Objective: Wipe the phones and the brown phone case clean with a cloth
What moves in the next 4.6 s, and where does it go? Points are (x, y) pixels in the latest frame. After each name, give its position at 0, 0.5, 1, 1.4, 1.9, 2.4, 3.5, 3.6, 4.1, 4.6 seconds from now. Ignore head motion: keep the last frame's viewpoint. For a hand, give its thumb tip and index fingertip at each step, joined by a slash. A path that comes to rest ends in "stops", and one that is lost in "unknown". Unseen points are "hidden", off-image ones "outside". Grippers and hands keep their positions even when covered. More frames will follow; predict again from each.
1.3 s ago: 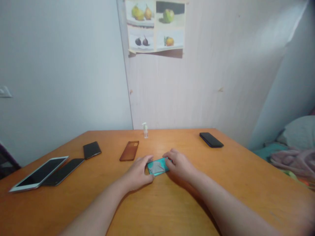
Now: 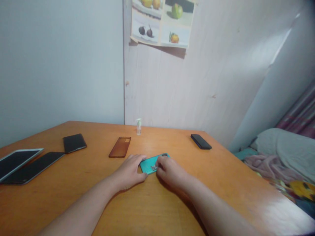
small gray cleaning cloth: (155, 167) (154, 167) (160, 162) (167, 157) (170, 150) (160, 155) (168, 149) (163, 151) (168, 147) (168, 148)
left hand: (145, 174)/(149, 161) (146, 175)/(149, 161) (145, 175)/(149, 160) (146, 173)/(143, 163) (146, 173)/(145, 160) (145, 167)/(147, 158) (146, 166)/(149, 153) (147, 166)/(149, 152) (147, 165)/(150, 153) (147, 166)/(151, 160)
right hand: (161, 169)/(159, 170) (160, 170)/(158, 170) (164, 165)/(164, 166) (170, 158)/(170, 159) (172, 148)/(171, 150) (164, 155)/(160, 155) (170, 148)/(166, 148) (164, 152)/(160, 150) (171, 148)/(168, 147) (170, 149)/(166, 149)

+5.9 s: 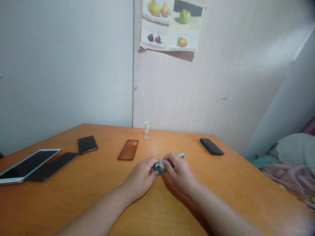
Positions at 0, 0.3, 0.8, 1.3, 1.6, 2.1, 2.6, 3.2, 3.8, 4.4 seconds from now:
teal smartphone: (169, 164) (169, 165) (167, 165) (166, 162) (163, 162) (162, 162) (166, 166) stops
small gray cleaning cloth: (161, 165) (181, 154) (171, 157) (179, 161) (177, 158) (172, 158) (175, 160) (172, 161) (165, 162) (160, 164)
left hand: (157, 172)/(162, 169) (156, 173)/(162, 169) (157, 171)/(162, 166) (155, 168)/(157, 162) (153, 166)/(153, 157) (158, 176)/(155, 158) (159, 179)/(158, 163) (160, 180)/(156, 158) (159, 181)/(156, 158) (158, 179)/(158, 170)
right hand: (166, 161)/(165, 165) (184, 150)/(184, 153) (174, 155)/(170, 156) (183, 162)/(181, 164) (182, 158)/(178, 158) (174, 161)/(175, 163) (177, 161)/(178, 161) (173, 165)/(171, 160) (165, 170)/(165, 160) (161, 175)/(160, 163)

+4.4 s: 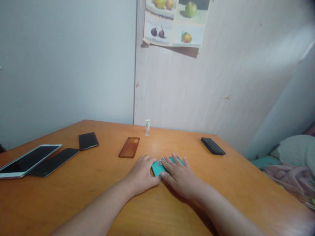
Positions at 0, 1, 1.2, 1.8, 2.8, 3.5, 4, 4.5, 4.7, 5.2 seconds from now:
teal smartphone: (166, 166) (164, 168) (163, 167) (162, 169) (157, 173) (157, 173) (157, 173) (157, 173) (157, 173) (164, 167)
small gray cleaning cloth: (161, 163) (166, 160) (160, 162) (164, 160) (158, 166) (162, 163) (159, 163) (161, 167) (162, 167) (160, 173)
left hand: (159, 177)/(158, 168) (158, 178)/(157, 163) (158, 178)/(158, 161) (160, 179)/(158, 159) (157, 154)/(157, 163) (163, 168)/(164, 165) (163, 165)/(159, 164) (163, 166)/(162, 168) (162, 165)/(158, 160) (156, 179)/(155, 163)
right hand: (162, 173)/(160, 161) (166, 169)/(165, 160) (163, 172)/(161, 162) (170, 167)/(163, 162) (164, 165)/(164, 169) (168, 161)/(169, 166) (163, 167)/(160, 165) (164, 163)/(161, 165) (165, 163)/(164, 166) (166, 175)/(159, 176)

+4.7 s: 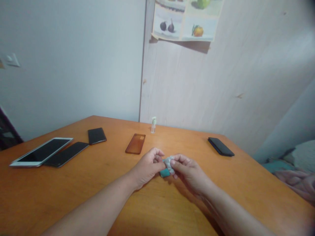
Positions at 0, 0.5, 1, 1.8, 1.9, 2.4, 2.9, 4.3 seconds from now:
teal smartphone: (166, 172) (172, 165) (174, 164) (171, 166) (172, 164) stops
small gray cleaning cloth: (169, 165) (166, 170) (161, 168) (174, 162) (167, 166) (181, 160) (183, 161) (168, 168)
left hand: (169, 163)/(165, 158) (162, 176)/(161, 160) (163, 177)/(161, 160) (161, 177)/(162, 156) (162, 177)/(162, 158) (161, 176)/(163, 165) stops
right hand: (172, 161)/(171, 164) (172, 173)/(165, 173) (166, 178)/(160, 167) (173, 169)/(171, 161) (171, 172)/(166, 163) (180, 164)/(178, 158) (182, 170)/(180, 163) (173, 183)/(169, 177)

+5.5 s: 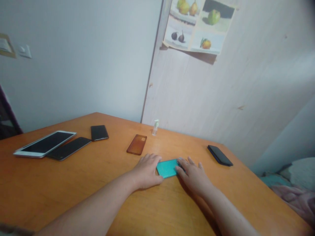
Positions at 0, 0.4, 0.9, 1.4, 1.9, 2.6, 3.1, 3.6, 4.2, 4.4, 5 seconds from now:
small gray cleaning cloth: (179, 162) (173, 161) (163, 171) (164, 175) (168, 174) hidden hidden hidden (185, 168) (184, 171) hidden
left hand: (160, 178)/(162, 165) (161, 179)/(162, 163) (162, 178)/(162, 152) (164, 179)/(162, 152) (164, 179)/(163, 154) (163, 178)/(164, 169) (163, 177)/(165, 168) (165, 176)/(166, 167) (165, 177)/(166, 167) (165, 177)/(166, 167) (165, 178)/(159, 166)
right hand: (176, 168)/(176, 161) (172, 167)/(171, 160) (168, 176)/(162, 172) (167, 182)/(160, 174) (170, 181)/(166, 173) (172, 171)/(170, 163) (174, 170)/(173, 161) (176, 171)/(176, 162) (183, 176)/(182, 166) (182, 182)/(180, 173) (184, 164)/(184, 165)

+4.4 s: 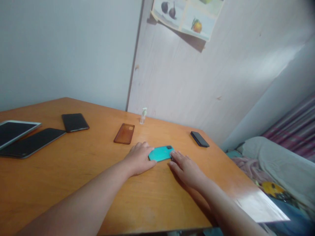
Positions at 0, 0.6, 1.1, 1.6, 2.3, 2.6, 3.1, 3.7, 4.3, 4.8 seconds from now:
teal smartphone: (162, 153) (164, 152) (162, 152) (160, 144) (154, 138) (151, 139) (157, 145) (155, 144) (151, 139) (150, 138)
small gray cleaning cloth: (172, 155) hidden hidden hidden (157, 153) (167, 140) (162, 135) (161, 139) (163, 147) (162, 148)
left hand: (156, 162)/(156, 154) (155, 164)/(150, 153) (155, 161)/(151, 152) (158, 145)/(153, 135) (157, 145)/(147, 123) (155, 145)/(150, 124) (157, 152)/(160, 132) (154, 150)/(156, 129) (152, 149)/(153, 127) (152, 148)/(150, 126)
right hand: (171, 165)/(169, 158) (172, 149)/(171, 150) (171, 150)/(170, 150) (168, 145)/(167, 148) (158, 147)/(158, 150) (172, 136)/(168, 134) (162, 132)/(163, 135) (162, 134)/(164, 136) (160, 144)/(162, 142) (159, 147)/(162, 144)

